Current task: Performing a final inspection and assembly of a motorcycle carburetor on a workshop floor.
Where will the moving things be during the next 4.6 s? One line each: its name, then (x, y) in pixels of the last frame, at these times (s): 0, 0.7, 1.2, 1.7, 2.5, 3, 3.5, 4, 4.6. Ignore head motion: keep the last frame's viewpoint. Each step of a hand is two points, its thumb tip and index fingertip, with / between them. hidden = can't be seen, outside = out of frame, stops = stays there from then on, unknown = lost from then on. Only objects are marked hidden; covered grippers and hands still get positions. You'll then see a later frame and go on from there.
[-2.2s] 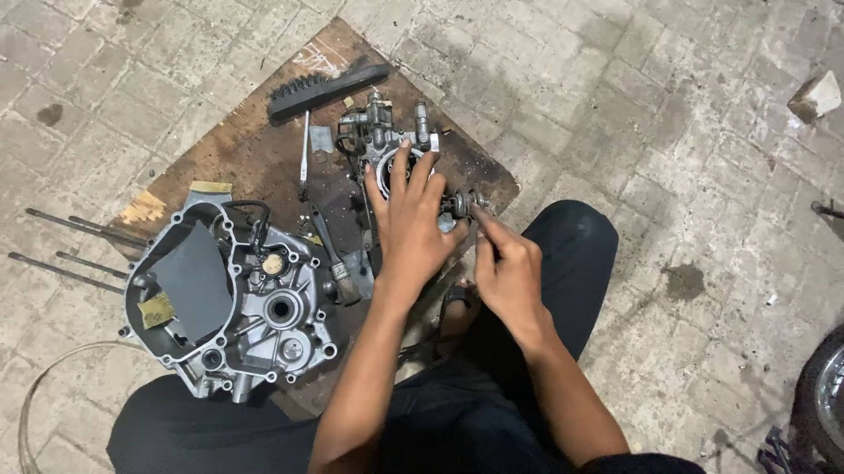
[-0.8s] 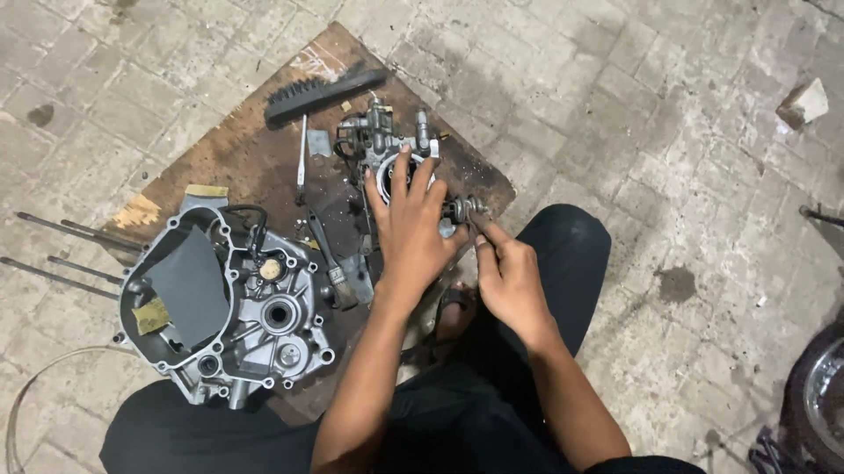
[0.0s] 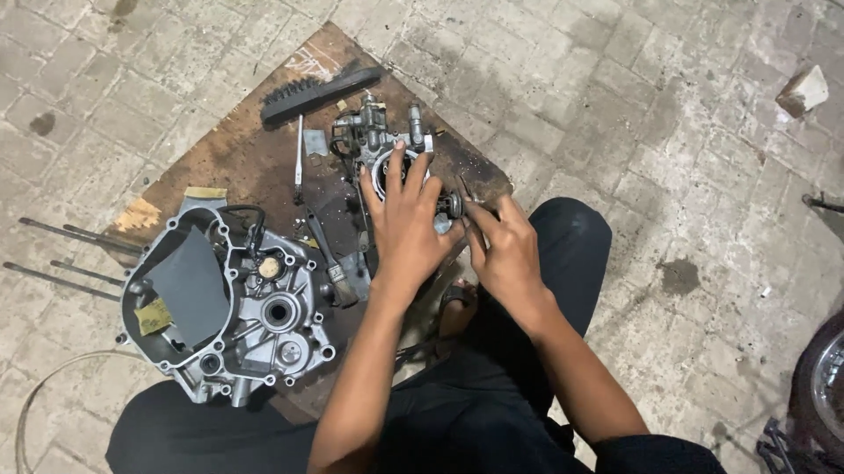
grey metal carburetor: (397, 171) (396, 169) (395, 170) (384, 170) (379, 170) (382, 169) (383, 168) (395, 168) (403, 172)
folded brown sandpaper piece: (467, 201) (468, 203) (499, 225) (485, 208) (469, 208) (466, 201) (468, 197) (486, 224) (486, 213)
left hand: (457, 230)/(440, 194) (455, 228)/(438, 190) (454, 226)/(438, 190) (452, 221)/(426, 191) (453, 221)/(423, 192) (449, 224)/(422, 192) (456, 218)/(422, 190) (465, 225)/(441, 195) (468, 227)/(447, 193)
right hand: (469, 218)/(463, 206) (477, 224)/(463, 216) (522, 228)/(503, 229) (485, 217)/(491, 207) (469, 208)/(467, 197) (470, 190)/(465, 184) (467, 184)/(458, 183) (489, 216)/(486, 216) (486, 212)/(482, 210)

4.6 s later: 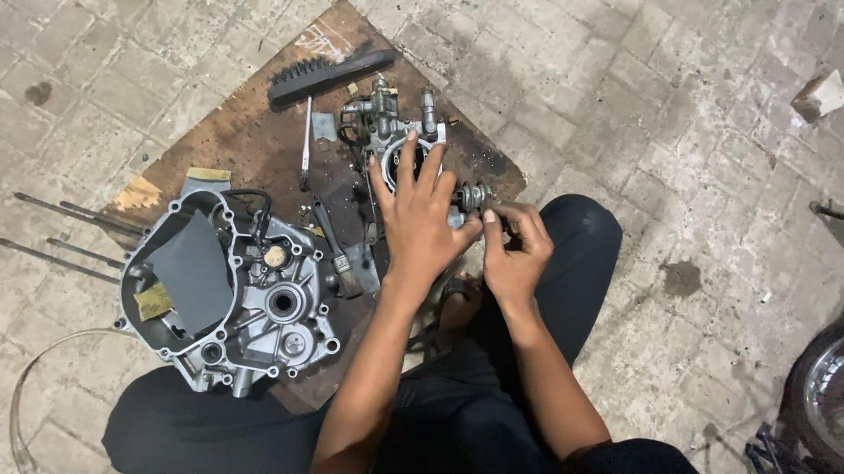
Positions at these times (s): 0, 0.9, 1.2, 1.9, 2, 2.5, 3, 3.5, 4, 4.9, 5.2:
right hand: (493, 207)/(489, 205) (488, 207)/(490, 203) (492, 209)/(489, 202) (483, 194)/(480, 189) (486, 207)/(487, 205) (490, 200)/(488, 201) (490, 194)/(492, 191) (494, 194)/(496, 189) (491, 205)/(494, 198) (487, 209)/(498, 204) (500, 178)/(498, 201)

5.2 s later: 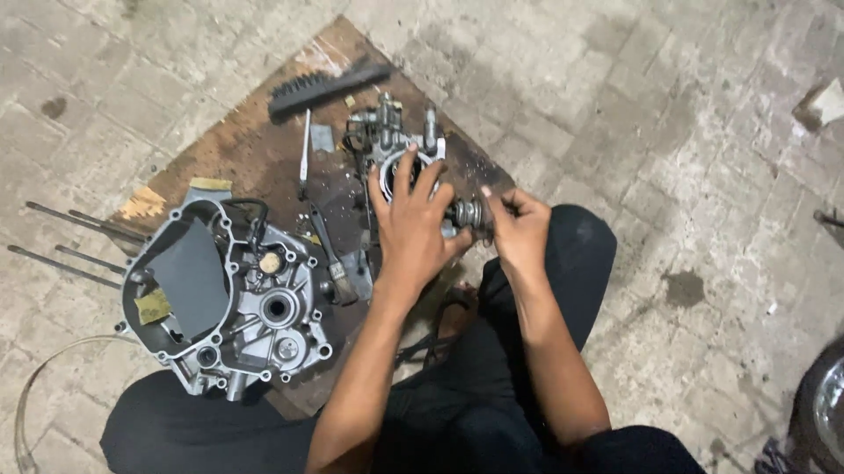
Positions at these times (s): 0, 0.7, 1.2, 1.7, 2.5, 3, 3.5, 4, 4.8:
grey metal carburetor: (406, 174) (405, 174) (407, 176) (415, 176) (418, 178) (419, 179) (420, 177) (423, 176) (416, 183)
folded brown sandpaper piece: (485, 211) (488, 205) (486, 214) (472, 213) (473, 211) (477, 228) (477, 215) (504, 230) (496, 232)
left hand: (466, 232)/(447, 204) (463, 232)/(445, 207) (463, 239)/(449, 212) (457, 250)/(449, 222) (461, 253)/(453, 218) (462, 257)/(454, 221) (463, 252)/(453, 220) (464, 256)/(460, 221) (438, 196)/(419, 165)
right hand: (491, 187)/(489, 210) (479, 207)/(481, 203) (474, 223)/(480, 206) (473, 210)/(478, 218) (481, 213)/(484, 218) (473, 233)/(478, 221) (481, 215)/(486, 220) (487, 238)/(492, 230) (486, 220)/(490, 210)

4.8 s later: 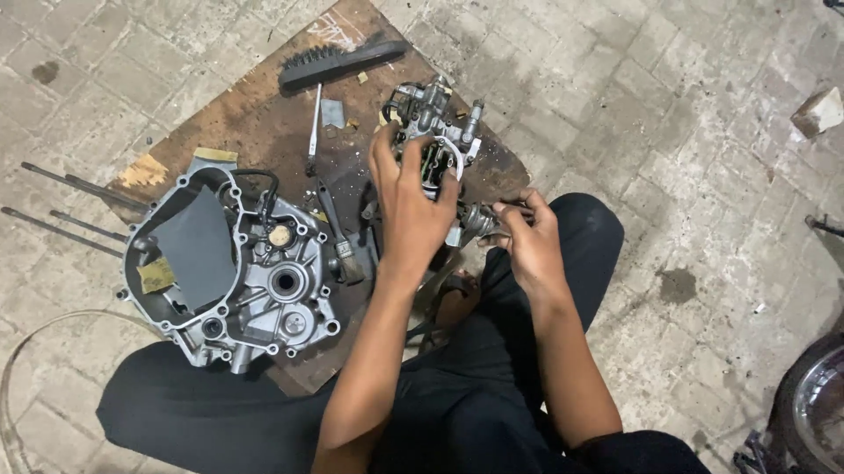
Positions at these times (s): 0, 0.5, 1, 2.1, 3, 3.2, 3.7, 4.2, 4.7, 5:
folded brown sandpaper piece: (505, 215) (490, 242) (493, 224) (510, 234) (491, 230) (488, 235) (485, 239) (505, 223) (494, 225) (493, 213)
left hand: (451, 172)/(434, 140) (461, 188)/(400, 131) (453, 197)/(389, 132) (460, 221)/(459, 171) (435, 246)/(445, 164) (423, 241)/(442, 162) (442, 250)/(445, 164) (449, 245)/(445, 167) stops
right hand: (496, 201)/(499, 192) (504, 208)/(503, 206) (495, 204)/(491, 198) (496, 235)/(498, 230) (482, 233)/(488, 229) (486, 236)/(491, 233) (486, 240)/(488, 238) (513, 220)/(515, 216) (490, 221)/(497, 217) (484, 220)/(490, 212)

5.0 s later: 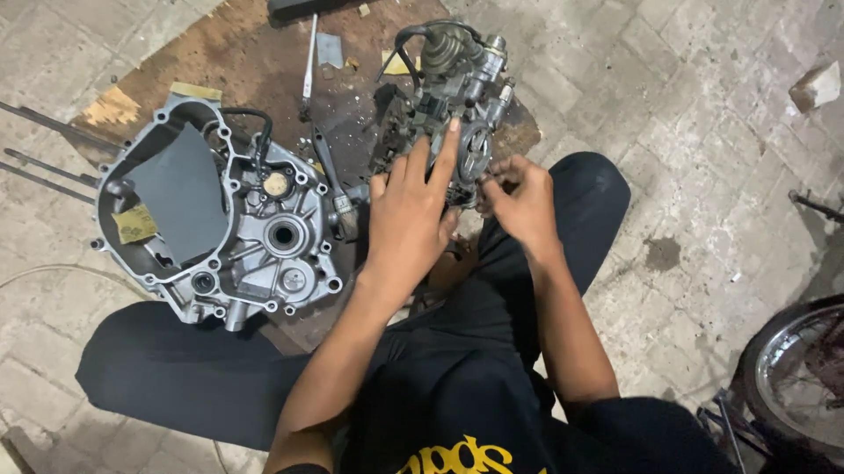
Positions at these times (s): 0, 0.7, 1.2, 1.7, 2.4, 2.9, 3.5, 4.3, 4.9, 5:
grey metal carburetor: (444, 116) (440, 113) (438, 114) (441, 117) (443, 114) (417, 104) (406, 106) stops
folded brown sandpaper piece: (489, 179) (484, 169) (484, 173) (478, 208) (488, 186) (514, 180) (479, 206) (479, 195) (477, 191) (476, 188)
left hand: (450, 212)/(453, 123) (444, 213)/(448, 121) (447, 216)/(446, 117) (433, 212)/(446, 121) (442, 195)/(423, 100) (436, 183)/(387, 104) (429, 177)/(408, 107) (453, 210)/(462, 137) (444, 209)/(461, 136) (440, 211)/(458, 139)
right hand: (480, 186)/(487, 177) (472, 179)/(474, 176) (476, 178)/(476, 176) (476, 197)/(480, 197) (496, 179)/(499, 182) (515, 171)/(517, 179) (489, 200)/(484, 195) (486, 209)/(478, 195) (488, 197)/(473, 174) (483, 192)/(472, 171)

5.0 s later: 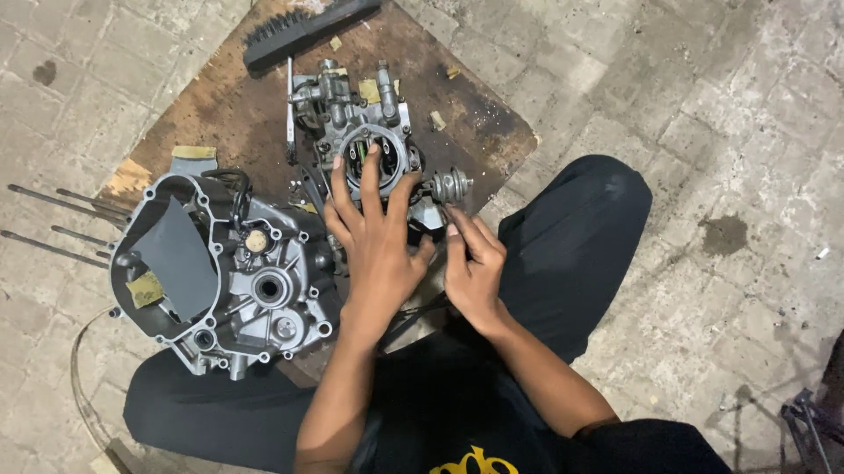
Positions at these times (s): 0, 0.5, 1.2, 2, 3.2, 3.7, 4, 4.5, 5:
folded brown sandpaper piece: (448, 219) (454, 228) (468, 168) (451, 163) (464, 185) (457, 185) (457, 178) (470, 191) (455, 176)
left hand: (419, 242)/(418, 176) (423, 246)/(413, 180) (443, 236)/(414, 184) (444, 228)/(418, 182) (435, 218)/(428, 209) (431, 211)/(426, 207) (428, 198)/(426, 198) (431, 215)/(427, 213) (429, 195)/(428, 200)
right hand: (456, 223)/(442, 202) (460, 233)/(451, 218) (469, 171)/(457, 171) (447, 188)/(444, 173) (453, 209)/(445, 182) (445, 205)/(437, 181) (443, 190)/(433, 182) (447, 207)/(439, 183) (439, 185)/(438, 184)

